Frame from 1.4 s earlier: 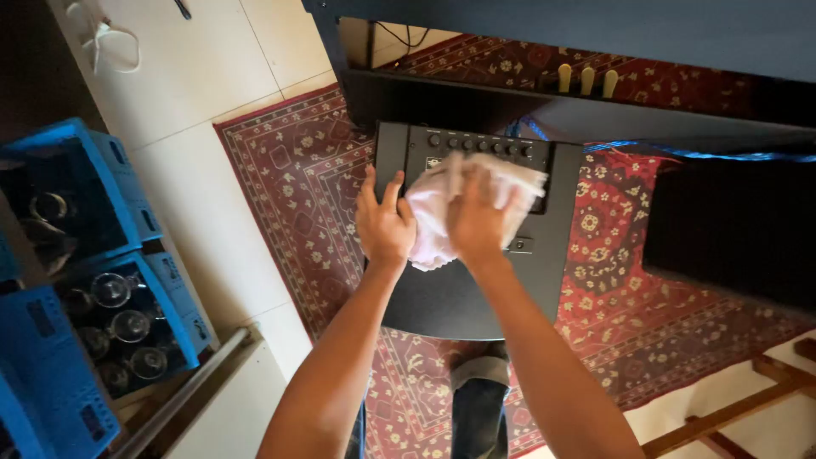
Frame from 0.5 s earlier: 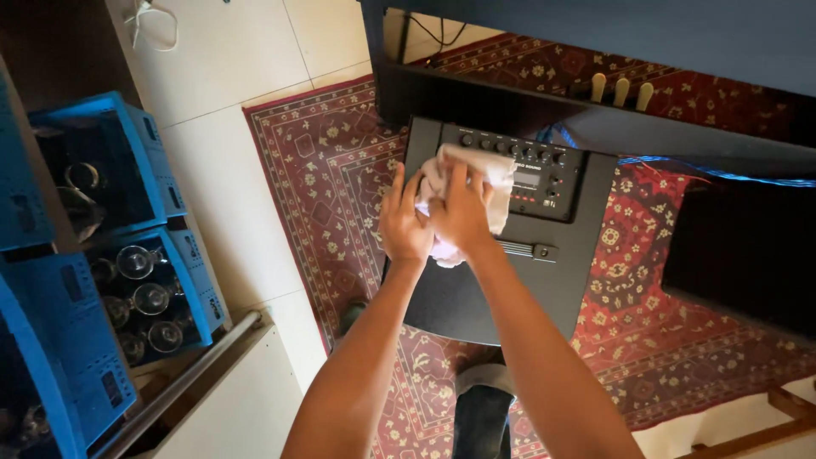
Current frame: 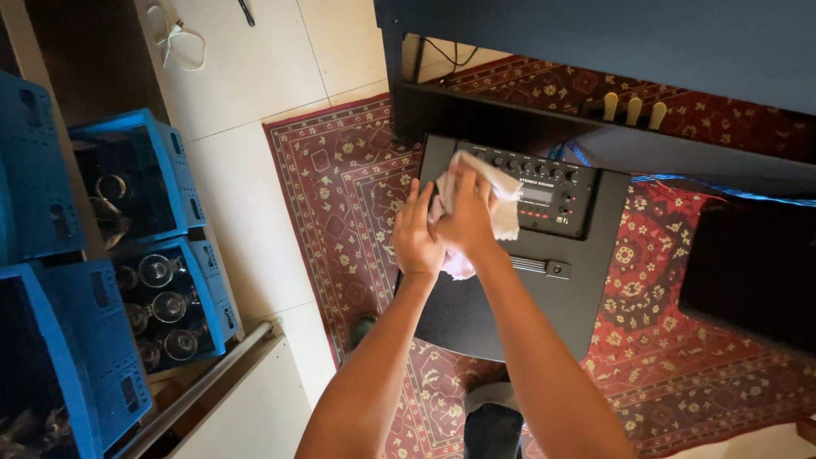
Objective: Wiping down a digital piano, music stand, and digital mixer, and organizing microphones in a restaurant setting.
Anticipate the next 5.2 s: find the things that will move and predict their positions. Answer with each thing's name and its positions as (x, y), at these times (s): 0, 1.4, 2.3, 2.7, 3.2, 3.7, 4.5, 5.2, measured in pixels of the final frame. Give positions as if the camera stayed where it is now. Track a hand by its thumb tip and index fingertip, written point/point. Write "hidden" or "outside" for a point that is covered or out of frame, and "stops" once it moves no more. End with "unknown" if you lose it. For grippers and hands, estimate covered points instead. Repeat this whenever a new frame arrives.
pale pink cleaning cloth: (469, 207) (554, 250) (582, 229) (597, 209) (598, 245) (513, 248) (443, 190) (447, 186)
left hand: (432, 213)/(428, 185) (513, 257)/(524, 231) (560, 218)/(556, 200) (572, 201)/(568, 189) (591, 238)/(583, 222) (465, 226)/(460, 212) (418, 203)/(421, 188) (423, 179)/(431, 168)
right hand: (435, 225)/(455, 170) (518, 267)/(538, 225) (552, 232)/(586, 198) (581, 210)/(625, 172) (580, 253)/(609, 223) (496, 269)/(523, 236) (429, 216)/(462, 154) (440, 210)/(461, 180)

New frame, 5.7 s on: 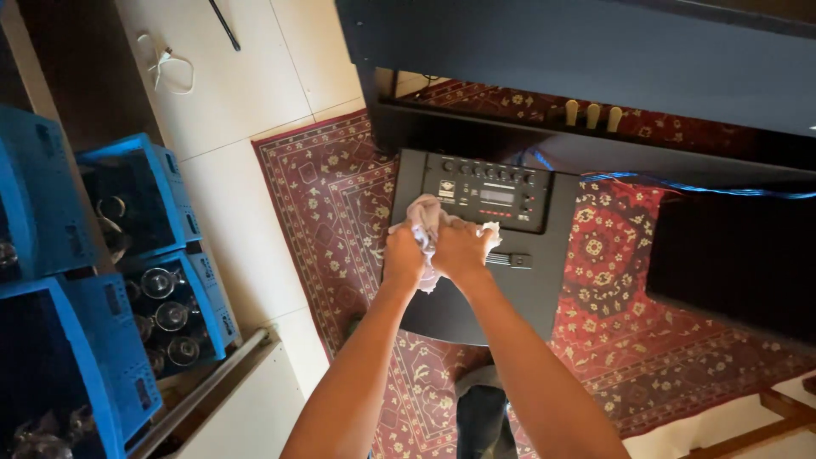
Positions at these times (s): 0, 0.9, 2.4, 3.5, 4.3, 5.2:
pale pink cleaning cloth: (436, 233) (527, 241) (377, 370) hidden outside hidden
left hand: (420, 240)/(416, 229) (521, 245)/(522, 236) (354, 436)/(322, 386) unknown
right hand: (442, 254)/(444, 217) (531, 274)/(540, 249) (424, 408)/(407, 338) outside unknown

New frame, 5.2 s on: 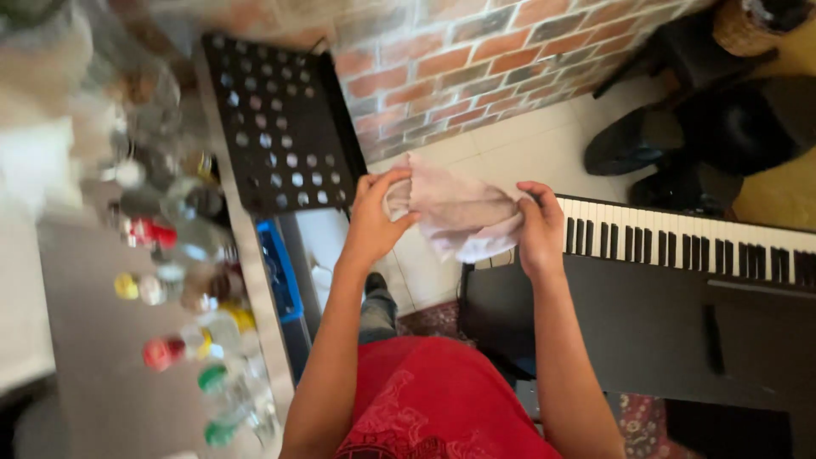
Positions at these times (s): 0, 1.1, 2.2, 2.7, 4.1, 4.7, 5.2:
pale pink cleaning cloth: (459, 210) (433, 32) outside outside outside outside outside
left hand: (416, 218)/(406, 174) (410, 47)/(404, 37) outside outside outside outside outside
right hand: (522, 202)/(519, 187) outside outside outside outside outside outside

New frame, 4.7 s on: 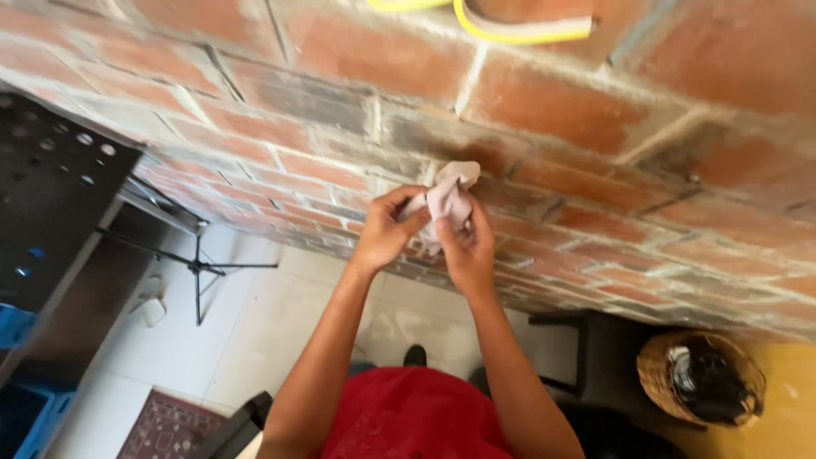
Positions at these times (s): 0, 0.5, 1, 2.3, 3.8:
pale pink cleaning cloth: (445, 200) (549, 113) (513, 133) (585, 169) (671, 157)
left hand: (428, 211)/(429, 194) (319, 112)/(316, 95) (290, 95)/(299, 95) (434, 129)/(437, 123) (493, 149)/(488, 139)
right hand: (442, 221)/(457, 193) (527, 122)/(566, 110) (490, 124)/(523, 120) (586, 159)/(624, 152) (639, 152)/(676, 145)

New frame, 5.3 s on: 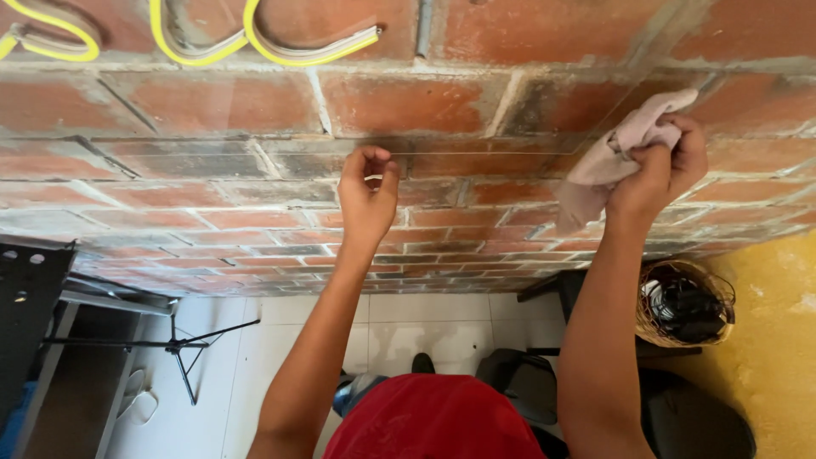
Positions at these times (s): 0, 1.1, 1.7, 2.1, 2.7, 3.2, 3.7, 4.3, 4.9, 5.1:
pale pink cleaning cloth: (617, 156) (598, 191) (591, 221) (580, 292) (597, 410) outside outside outside stops
left hand: (390, 164)/(385, 156) (452, 174)/(449, 166) (601, 221)/(621, 187) (596, 299)/(631, 266) (615, 409)/(643, 397) outside outside outside (658, 455)/(684, 453) (623, 357)/(641, 349)
right hand: (648, 149)/(657, 126) (628, 187)/(641, 166) (596, 212)/(622, 208) (600, 307)/(616, 292) (606, 410)/(649, 415) outside outside outside outside (669, 439)/(700, 437)

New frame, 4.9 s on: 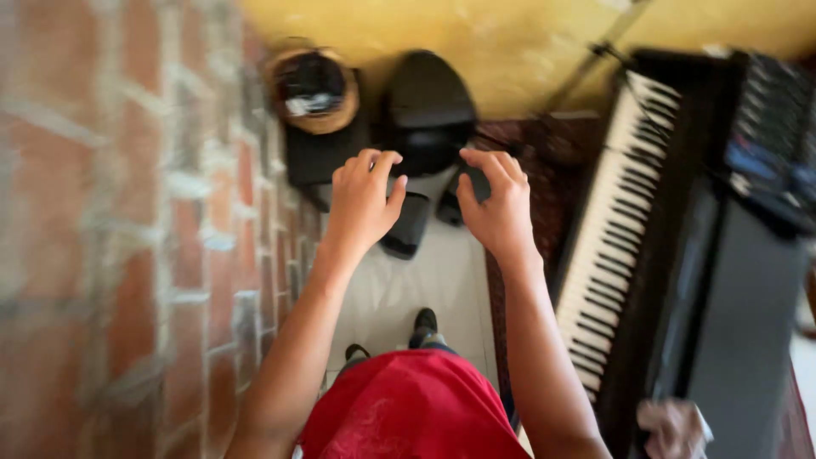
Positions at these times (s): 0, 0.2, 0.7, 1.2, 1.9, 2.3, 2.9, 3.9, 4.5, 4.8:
small round metal cap: hidden hidden hidden (352, 242) (352, 242) hidden hidden (350, 245) (352, 223) (349, 216)
left hand: (404, 177)/(399, 157) (319, 195)/(309, 178) (280, 206)/(269, 195) (325, 200)/(319, 192) (336, 233)/(329, 228) (341, 238)/(335, 233) (340, 244)/(336, 240) (332, 238)/(330, 235) (329, 226)/(327, 222) (327, 225)/(323, 219)
right hand: (466, 178)/(465, 153) (382, 178)/(375, 154) (346, 170)/(339, 155) (352, 195)/(347, 187) (355, 221)/(348, 216) (356, 235)/(353, 230) (364, 258)/(364, 248) (353, 244)/(350, 237) (362, 222)/(355, 220) (364, 212)/(353, 208)

